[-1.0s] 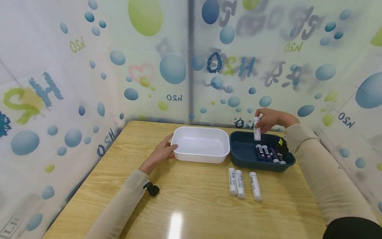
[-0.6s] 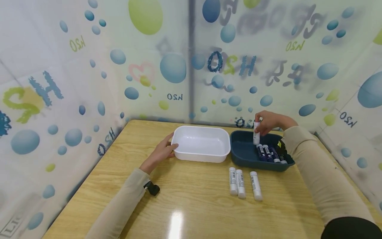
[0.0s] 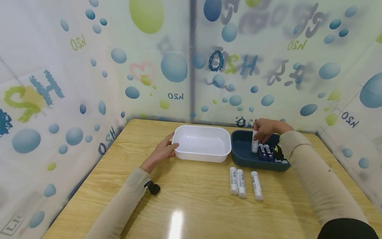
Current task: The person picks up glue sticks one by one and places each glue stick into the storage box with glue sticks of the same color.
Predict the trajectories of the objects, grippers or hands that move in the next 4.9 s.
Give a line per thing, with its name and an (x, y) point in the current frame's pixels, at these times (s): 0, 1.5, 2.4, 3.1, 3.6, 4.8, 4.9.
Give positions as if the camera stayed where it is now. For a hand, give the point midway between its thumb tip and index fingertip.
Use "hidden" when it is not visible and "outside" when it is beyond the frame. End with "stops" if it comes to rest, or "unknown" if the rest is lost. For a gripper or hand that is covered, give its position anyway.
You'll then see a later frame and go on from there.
white glue stick: (255, 141) (257, 150) (257, 152) stops
right hand: (251, 136) (251, 143) (250, 145) (252, 140) (249, 142) (250, 147) (250, 149)

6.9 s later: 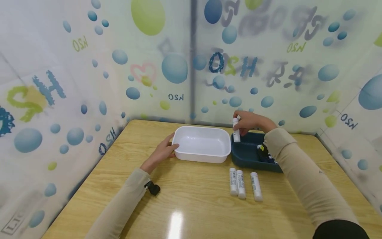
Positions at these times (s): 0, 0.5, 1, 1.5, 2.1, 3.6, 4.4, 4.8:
white glue stick: (236, 130) (224, 132) (220, 138) (219, 143) (218, 145) (221, 148) stops
right hand: (230, 125) (219, 128) (215, 133) (213, 138) (213, 140) (218, 143) (219, 139) (233, 150)

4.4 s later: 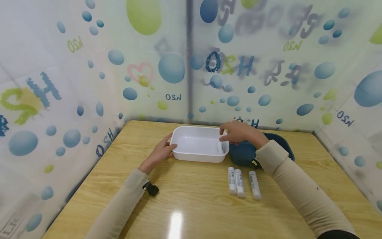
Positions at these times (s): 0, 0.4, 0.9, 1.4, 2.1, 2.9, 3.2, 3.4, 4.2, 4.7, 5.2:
white glue stick: (255, 185) (255, 185) (255, 185) (255, 185) (251, 184) (252, 185) (253, 185) (254, 185) (255, 185) (255, 182) (254, 176)
right hand: (217, 138) (231, 150) (240, 165) (243, 171) (243, 177) (244, 180) (244, 180) (245, 181) (246, 181) (246, 177) (246, 172)

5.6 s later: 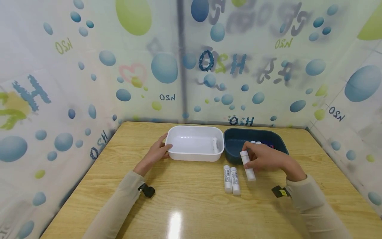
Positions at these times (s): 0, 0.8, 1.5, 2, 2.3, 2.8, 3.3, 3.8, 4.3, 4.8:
white glue stick: (248, 166) (239, 148) (227, 136) (220, 131) (217, 127) (212, 126) (205, 126) (207, 134) (208, 141) (209, 143)
right hand: (240, 161) (232, 143) (220, 131) (214, 126) (211, 123) (206, 122) (200, 123) (201, 129) (202, 135) (203, 138)

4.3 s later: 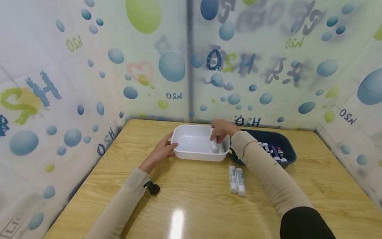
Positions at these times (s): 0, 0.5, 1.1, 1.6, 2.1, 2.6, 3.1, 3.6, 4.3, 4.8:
right hand: (208, 135) (208, 137) (211, 139) (211, 140) (211, 142) (209, 136) (215, 130) (223, 137) (233, 154) (234, 166)

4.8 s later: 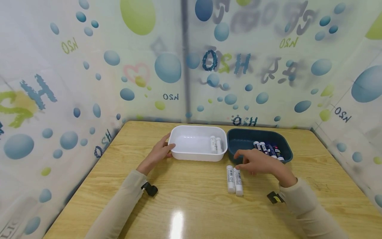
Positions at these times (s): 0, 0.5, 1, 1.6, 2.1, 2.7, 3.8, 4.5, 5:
right hand: (231, 165) (231, 173) (230, 174) (231, 174) (231, 175) (233, 176) (234, 178) (234, 176) (234, 174)

